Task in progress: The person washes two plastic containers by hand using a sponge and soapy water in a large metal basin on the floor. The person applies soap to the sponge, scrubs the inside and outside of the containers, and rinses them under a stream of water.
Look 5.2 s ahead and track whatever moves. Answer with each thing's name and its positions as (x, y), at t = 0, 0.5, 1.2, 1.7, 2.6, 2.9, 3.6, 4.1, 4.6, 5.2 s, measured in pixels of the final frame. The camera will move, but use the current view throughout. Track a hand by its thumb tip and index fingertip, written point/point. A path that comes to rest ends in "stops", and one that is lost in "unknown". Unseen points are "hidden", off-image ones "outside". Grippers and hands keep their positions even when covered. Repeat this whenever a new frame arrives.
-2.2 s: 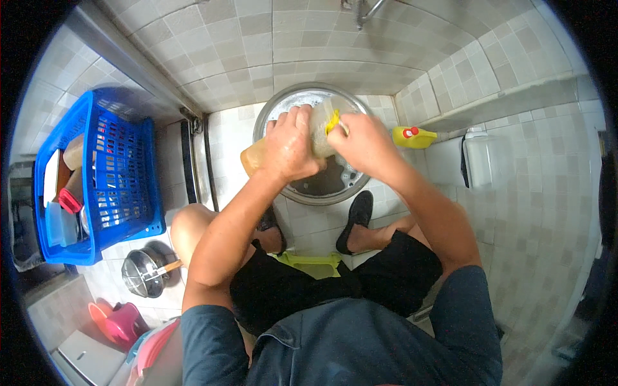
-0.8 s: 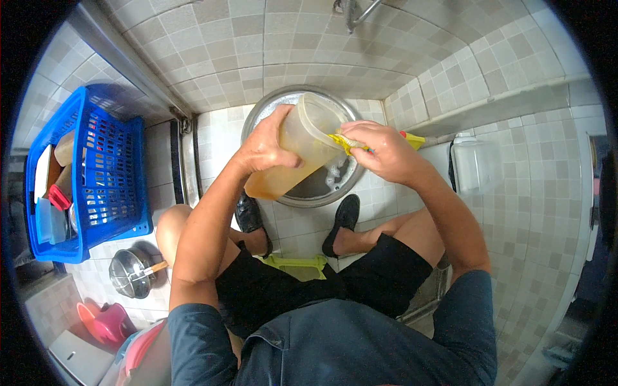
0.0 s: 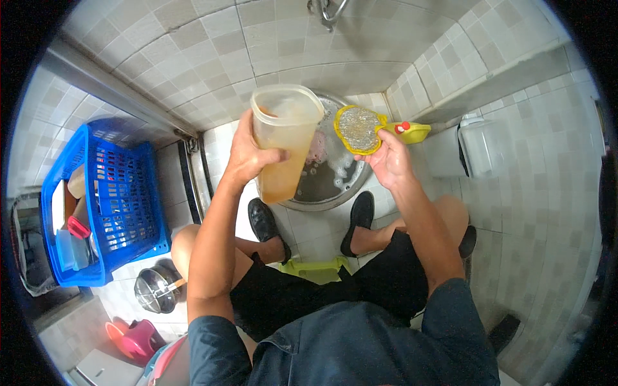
tall translucent plastic container: (286, 142) (275, 118) (266, 112) (285, 122) (473, 181) (417, 281) (374, 339) (380, 327) (409, 256) (374, 133)
yellow and silver scrub sponge: (359, 129) (328, 166) (319, 133) (319, 129) (321, 120) stops
left hand: (285, 154)/(270, 111) (285, 134)/(254, 95) (274, 128)/(240, 93) (288, 136)/(264, 91) (312, 105)/(303, 92) (309, 125)/(304, 115) (308, 154)/(298, 143) (295, 156)/(288, 144) (310, 133)/(297, 119) (343, 162)/(325, 96)
right hand: (379, 128)/(365, 122) (327, 173)/(326, 169) (326, 131)/(323, 134) (309, 156)/(311, 107) (456, 199)/(490, 176) (414, 283)/(433, 277) (378, 331)/(374, 328) (384, 318)/(379, 319) (406, 267)/(417, 248) (375, 165)/(397, 105)

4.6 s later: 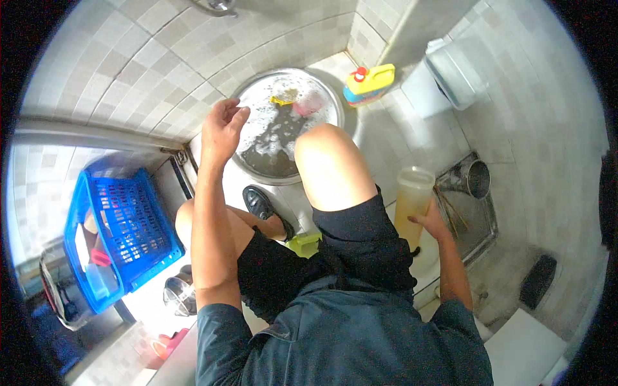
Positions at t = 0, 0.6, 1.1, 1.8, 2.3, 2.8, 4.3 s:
tall translucent plastic container: (412, 207) (283, 84) (263, 102) (281, 139) (278, 131) (257, 110) (279, 110)
left hand: (248, 109)/(239, 102) (268, 123)/(232, 74) (239, 132)/(208, 91) (199, 106)/(190, 102) (197, 108)/(188, 106) (204, 126)/(197, 116) (186, 117)/(178, 115)
right hand: (410, 218)/(420, 196) (299, 113)/(289, 50) (265, 131)/(254, 92) (280, 152)/(284, 122) (267, 138)/(275, 112) (260, 133)/(268, 93) (280, 118)/(288, 84)

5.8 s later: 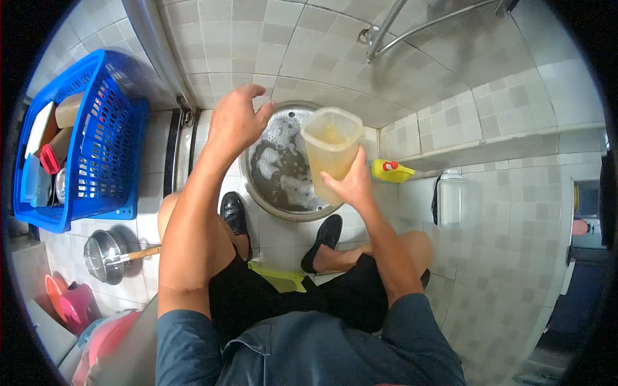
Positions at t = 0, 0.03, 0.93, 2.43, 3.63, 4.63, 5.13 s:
tall translucent plastic container: (331, 154) (335, 152) (330, 146) (325, 172) (349, 156) (331, 158) (281, 169)
red plastic lid: (334, 162) (334, 162) (334, 162) (334, 162) (334, 162) (307, 172) (298, 175)
left hand: (270, 104)/(259, 92) (271, 104)/(261, 92) (295, 137)/(283, 144) (308, 154)/(323, 155) (342, 148)/(346, 150) (316, 143)/(332, 142) (263, 156)/(280, 152)
right hand: (328, 175)/(357, 147) (329, 171)/(358, 145) (311, 172)/(343, 144) (397, 152)/(402, 148) (386, 160)/(382, 166) (393, 143)/(390, 148) (302, 195)/(303, 178)

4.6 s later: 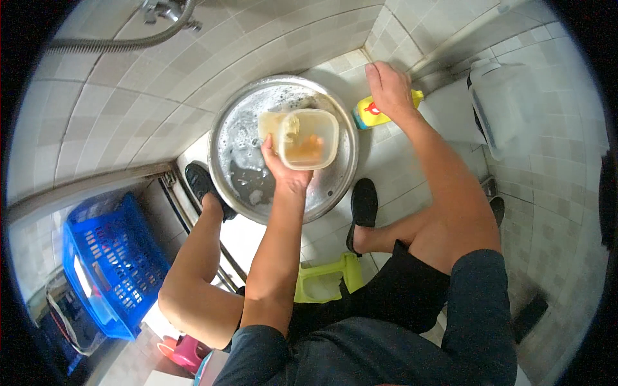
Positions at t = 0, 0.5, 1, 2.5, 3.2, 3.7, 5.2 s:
tall translucent plastic container: (299, 137) (257, 182) (255, 179) (265, 172) (289, 168) (285, 168) (284, 160)
yellow and silver scrub sponge: (305, 109) (305, 109) (312, 119) (281, 193) (281, 160) (284, 166) (279, 181)
red plastic lid: (298, 159) (297, 156) (305, 172) stops
left hand: (269, 136)/(290, 118) (232, 182)/(245, 167) (228, 185)/(244, 166) (247, 175)/(263, 160) (273, 170)/(291, 157) (269, 166)/(287, 155) (267, 167)/(287, 160)
right hand: (367, 70)/(371, 75) (303, 185)/(296, 166) (308, 134)/(312, 115) (287, 210)/(280, 199) (281, 164)/(280, 165) (298, 187)/(287, 176) (285, 196)/(285, 186)

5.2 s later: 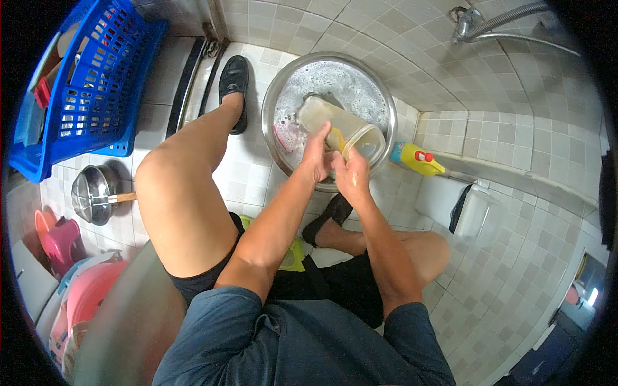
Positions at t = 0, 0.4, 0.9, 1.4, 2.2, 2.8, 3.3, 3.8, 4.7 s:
tall translucent plastic container: (340, 131) (332, 131) (354, 148) (339, 137) (343, 134) (334, 136) (335, 132) (327, 131) (358, 145)
yellow and silver scrub sponge: (337, 142) (346, 164) (339, 129) (337, 151) (359, 165) (366, 160) (362, 161) (349, 167) (335, 117)
left hand: (328, 124)/(337, 133) (331, 124)/(342, 127) (355, 141)/(364, 147) (340, 131)/(351, 140) (339, 127)/(348, 133) (337, 132)/(339, 135) (342, 135)/(333, 134) (336, 136)/(321, 133) (365, 143)/(355, 149)
right hand: (334, 156)/(336, 150) (342, 183)/(338, 166) (332, 147)/(336, 138) (338, 146)/(332, 144) (360, 156)/(354, 146) (366, 152)/(361, 152) (375, 153)/(369, 154) (361, 154)/(354, 154) (336, 130)/(329, 113)

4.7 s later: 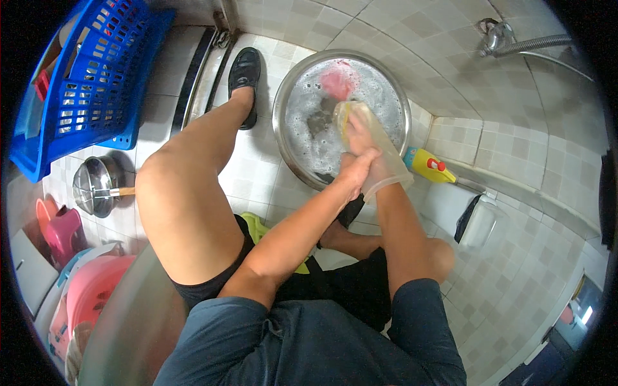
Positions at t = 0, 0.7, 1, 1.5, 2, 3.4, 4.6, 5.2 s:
tall translucent plastic container: (372, 150) (358, 142) (348, 136) (365, 143) (353, 135) (354, 144) (356, 155) (364, 150)
yellow and silver scrub sponge: (350, 118) (358, 169) (356, 174) (354, 138) (348, 167) (338, 129) (341, 126) (347, 136)
left hand: (380, 149)/(369, 152) (352, 138)/(351, 144) (352, 134)/(349, 140) (362, 137)/(361, 144) (345, 124)/(342, 138) (351, 133)/(362, 141) (363, 151)/(369, 158) (363, 145)/(356, 148)
right hand: (350, 131)/(344, 114) (345, 177)/(339, 166) (355, 178)/(347, 167) (341, 151)/(341, 139) (339, 176)/(340, 161) (347, 142)/(341, 141) (341, 137)/(344, 127) (343, 162)/(344, 149)

